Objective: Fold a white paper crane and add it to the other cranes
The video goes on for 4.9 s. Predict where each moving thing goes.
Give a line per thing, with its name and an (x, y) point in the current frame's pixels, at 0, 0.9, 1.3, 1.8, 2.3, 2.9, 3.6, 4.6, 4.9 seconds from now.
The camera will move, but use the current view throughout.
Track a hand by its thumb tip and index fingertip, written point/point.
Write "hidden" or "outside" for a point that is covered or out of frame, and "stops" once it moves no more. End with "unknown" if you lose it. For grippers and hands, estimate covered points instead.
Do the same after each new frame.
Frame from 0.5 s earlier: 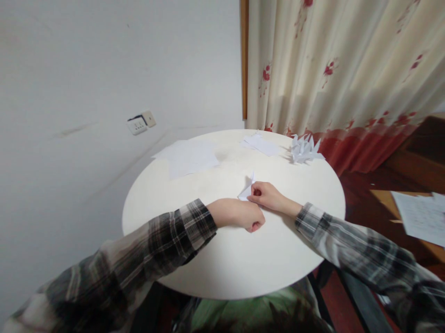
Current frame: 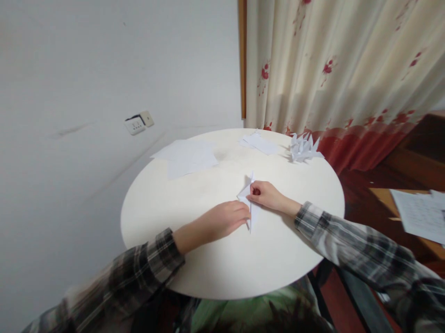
left hand: (247, 221)/(251, 222) (241, 245)/(251, 227) (242, 245)/(251, 228) (242, 244)/(252, 228) (243, 248)/(250, 228) (242, 248)/(250, 227) (243, 248)/(250, 227) (246, 240)/(254, 226) (246, 241)/(254, 227)

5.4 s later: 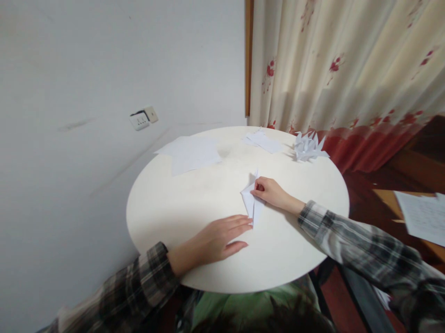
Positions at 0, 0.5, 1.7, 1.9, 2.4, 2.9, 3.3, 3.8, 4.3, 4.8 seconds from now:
partly folded white paper crane: (252, 200) (252, 200) (252, 201) (252, 200) (251, 196) (252, 197) (253, 200) (256, 202) (257, 208) (257, 209)
left hand: (246, 246)/(254, 230) (245, 245)/(253, 230) (248, 233)/(252, 211) (246, 237)/(252, 217) (252, 242)/(252, 223) (250, 235)/(252, 225) (248, 228)/(249, 208) (246, 215)/(250, 205) (248, 235)/(252, 214) (246, 234)/(252, 215)
right hand: (252, 192)/(256, 193) (253, 192)/(257, 193) (253, 194)/(257, 195) (254, 193)/(257, 194) (253, 190)/(256, 190) (253, 190)/(256, 191) (254, 192)/(256, 193) (257, 193)/(260, 194) (246, 198)/(255, 204) (252, 198)/(258, 198)

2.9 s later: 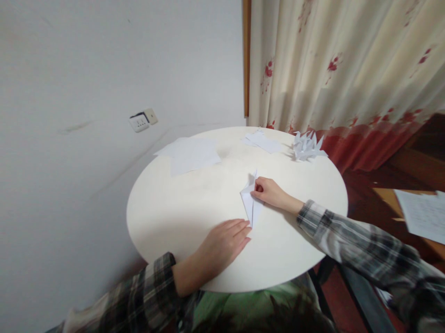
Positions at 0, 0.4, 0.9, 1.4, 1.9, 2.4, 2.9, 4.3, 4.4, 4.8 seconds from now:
partly folded white paper crane: (252, 200) (252, 203) (255, 204) (256, 211) stops
left hand: (250, 239)/(252, 229) (248, 231)/(249, 211) (246, 218)/(250, 208) (248, 238)/(252, 218) (246, 238)/(251, 218) (246, 237)/(252, 219) (249, 238)/(253, 220) (249, 237)/(253, 217) stops
right hand: (253, 192)/(256, 194) (253, 195)/(256, 196) (256, 196)/(259, 197) (246, 201)/(255, 207) (251, 201)/(258, 200) (252, 200)/(258, 200) (244, 192)/(258, 201) (245, 198)/(253, 199) (246, 198)/(252, 198) (245, 193)/(254, 195)

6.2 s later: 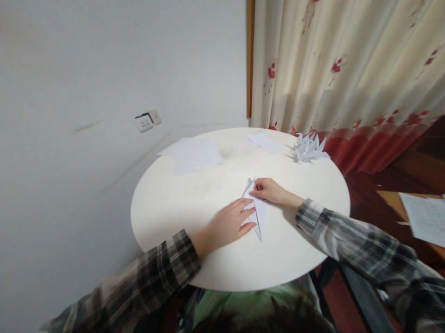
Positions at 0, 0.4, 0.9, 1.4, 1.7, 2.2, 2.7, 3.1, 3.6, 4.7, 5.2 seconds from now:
partly folded white paper crane: (256, 207) (255, 207) (256, 207) (255, 206) (255, 207) (255, 207) (255, 207) (256, 215) (257, 217) stops
left hand: (255, 225)/(256, 212) (255, 226)/(255, 212) (254, 226)/(255, 212) (253, 223)/(259, 206) (253, 222)/(259, 209) (252, 222)/(258, 208) (252, 222)/(258, 207) (254, 240)/(259, 219) (255, 243)/(261, 222) stops

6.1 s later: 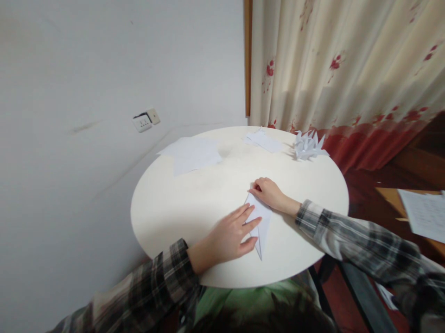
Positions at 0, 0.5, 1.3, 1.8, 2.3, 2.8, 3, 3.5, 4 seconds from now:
partly folded white paper crane: (259, 216) (258, 217) (255, 215) (256, 213) (255, 213) (255, 213) (256, 213) (256, 213) (245, 215)
left hand: (255, 240)/(261, 221) (255, 239)/(262, 221) (253, 236)/(260, 218) (236, 216)/(247, 207) (234, 214)/(243, 204) (238, 222)/(246, 215) (239, 220)/(247, 214) (238, 221)/(248, 215) (238, 214)/(242, 212)
right hand: (249, 190)/(254, 192) (251, 190)/(254, 192) (256, 203)/(248, 201) (259, 209)/(248, 204) (259, 210)/(249, 206) (258, 209)/(248, 205) (258, 209)/(249, 204) (259, 209)/(248, 205) (254, 218)/(246, 210)

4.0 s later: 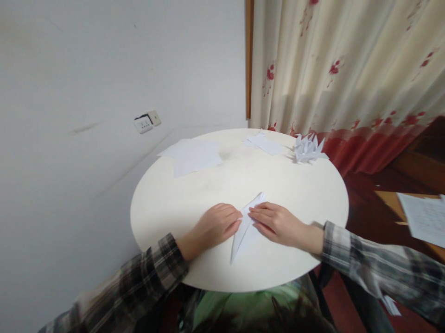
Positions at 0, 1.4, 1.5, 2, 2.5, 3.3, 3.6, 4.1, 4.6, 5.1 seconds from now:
left hand: (239, 223)/(243, 220) (242, 230)/(247, 213) (243, 230)/(246, 214) (244, 232)/(242, 216) stops
right hand: (256, 227)/(247, 218) (264, 231)/(251, 223) (260, 230)/(251, 219) (252, 224)/(249, 223) (252, 225)/(250, 225) (252, 226)/(249, 227) (252, 226)/(249, 227) (257, 214)/(256, 216) (254, 224)/(258, 220) (259, 225)/(259, 221)

